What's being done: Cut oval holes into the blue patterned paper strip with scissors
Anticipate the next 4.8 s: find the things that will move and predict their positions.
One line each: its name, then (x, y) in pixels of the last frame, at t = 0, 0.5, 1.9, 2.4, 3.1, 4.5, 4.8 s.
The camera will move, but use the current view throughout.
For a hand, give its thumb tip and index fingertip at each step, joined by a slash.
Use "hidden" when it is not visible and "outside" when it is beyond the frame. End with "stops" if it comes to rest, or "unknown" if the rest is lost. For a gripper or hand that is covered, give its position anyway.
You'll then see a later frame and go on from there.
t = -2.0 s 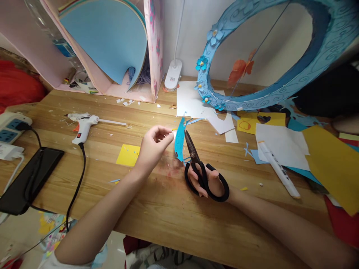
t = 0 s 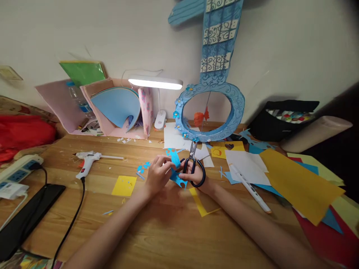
black scissors: (191, 160) (191, 157) (182, 179) stops
blue patterned paper strip: (176, 168) (181, 160) (152, 172) (155, 177) (153, 164) (159, 157) (162, 153)
left hand: (170, 166)/(174, 169) (175, 172)/(173, 176) (170, 166)/(166, 164) (171, 168)/(164, 160) (168, 164)/(164, 161) (174, 165)/(170, 168) (171, 163)/(168, 170)
right hand: (179, 177)/(183, 166) (180, 168)/(182, 166) (190, 177)/(176, 195) (191, 177)/(180, 194) (195, 179)/(185, 197) stops

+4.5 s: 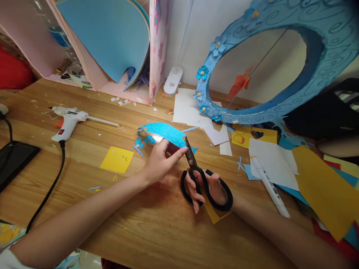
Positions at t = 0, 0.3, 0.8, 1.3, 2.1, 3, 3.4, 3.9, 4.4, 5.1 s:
blue patterned paper strip: (165, 133) (171, 129) (177, 130) (178, 132) (188, 134) (193, 140) (192, 137) (193, 137) (193, 142) (191, 143)
left hand: (186, 148)/(178, 150) (183, 145)/(175, 152) (183, 147)/(174, 155) (182, 147)/(175, 154) (184, 147)/(179, 155) (181, 145)/(176, 153) (178, 141)/(173, 150) (180, 145)/(176, 152) (185, 149)/(175, 156) (180, 146)/(173, 154)
right hand: (217, 173)/(193, 187) (214, 176)/(194, 187) (220, 174)/(192, 189) (215, 177)/(194, 189) (219, 176)/(192, 188) (214, 177)/(193, 189) (211, 180)/(194, 191) (216, 179)/(192, 190) (216, 177)/(193, 190) (212, 181)/(193, 192)

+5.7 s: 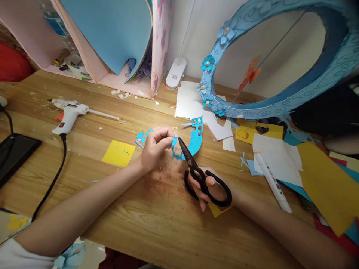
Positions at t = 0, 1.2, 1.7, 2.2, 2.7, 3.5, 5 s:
black scissors: (196, 170) (211, 154) (197, 163) stops
blue patterned paper strip: (194, 142) (183, 132) (173, 121) (173, 128) (169, 133) (179, 129) (187, 130)
left hand: (174, 138)/(168, 148) (188, 142)/(183, 147) (181, 130)/(177, 131) (188, 138)/(181, 143) (191, 142)/(183, 153) (185, 136)/(183, 142) (194, 144)/(184, 145)
right hand: (209, 177)/(197, 187) (237, 157)/(204, 172) (221, 164)/(189, 183) (220, 166)/(189, 182) (220, 169)/(191, 183) (225, 171)/(193, 183) (219, 172)/(197, 181)

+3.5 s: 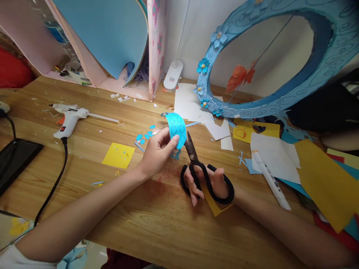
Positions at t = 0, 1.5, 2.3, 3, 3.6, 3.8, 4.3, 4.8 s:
blue patterned paper strip: (177, 130) (184, 131) (186, 131) (188, 130) (187, 140) (188, 143) (185, 137) (192, 144)
left hand: (182, 137)/(180, 143) (191, 144)/(182, 146) (188, 142)/(185, 143) (191, 142)/(182, 142) (190, 146)/(177, 142) (190, 150)/(175, 143) (185, 141)/(173, 137) (185, 140)/(174, 149)
right hand: (222, 169)/(192, 182) (216, 171)/(196, 181) (209, 172)/(194, 181) (206, 176)/(190, 186) (226, 181)/(190, 187) (227, 179)/(190, 187) (225, 181)/(196, 188) (219, 180)/(195, 186)

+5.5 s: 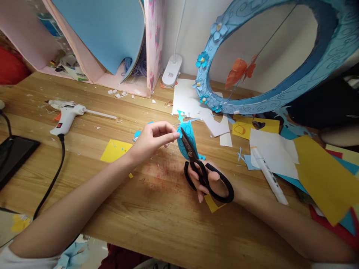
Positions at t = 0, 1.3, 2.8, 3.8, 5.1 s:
black scissors: (196, 163) (195, 163) (205, 157) (194, 163) (196, 166)
blue patterned paper strip: (187, 140) (188, 141) (165, 110) (181, 132) (180, 134)
left hand: (184, 136)/(175, 141) (176, 136)/(173, 140) (165, 119)/(163, 133) (186, 140)/(181, 150) (187, 146)/(180, 157)
right hand: (214, 175)/(195, 180) (209, 177)/(195, 180) (217, 171)/(190, 171) (210, 171)/(187, 181) (230, 179)/(194, 184)

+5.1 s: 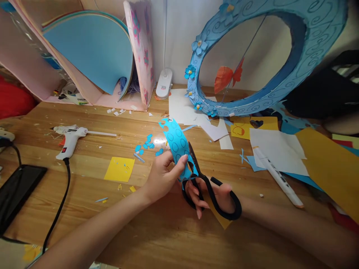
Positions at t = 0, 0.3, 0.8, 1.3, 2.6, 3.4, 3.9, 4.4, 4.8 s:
blue patterned paper strip: (178, 146) (179, 146) (184, 142) (186, 140) (178, 143) (181, 148) (181, 149) (182, 151) (183, 148)
left hand: (186, 157)/(182, 168) (187, 155)/(181, 166) (182, 152)/(182, 162) (178, 148)/(176, 160) (176, 148)/(169, 162) (179, 153)/(177, 161) (179, 152)/(172, 160) (179, 148)/(173, 157) (183, 151)/(177, 158)
right hand: (234, 187)/(199, 194) (230, 187)/(200, 194) (223, 181)/(195, 192) (218, 185)/(197, 192) (205, 177)/(193, 193) (218, 177)/(193, 193) (220, 180)/(194, 194) (216, 184)/(196, 196) (214, 181)/(196, 193)

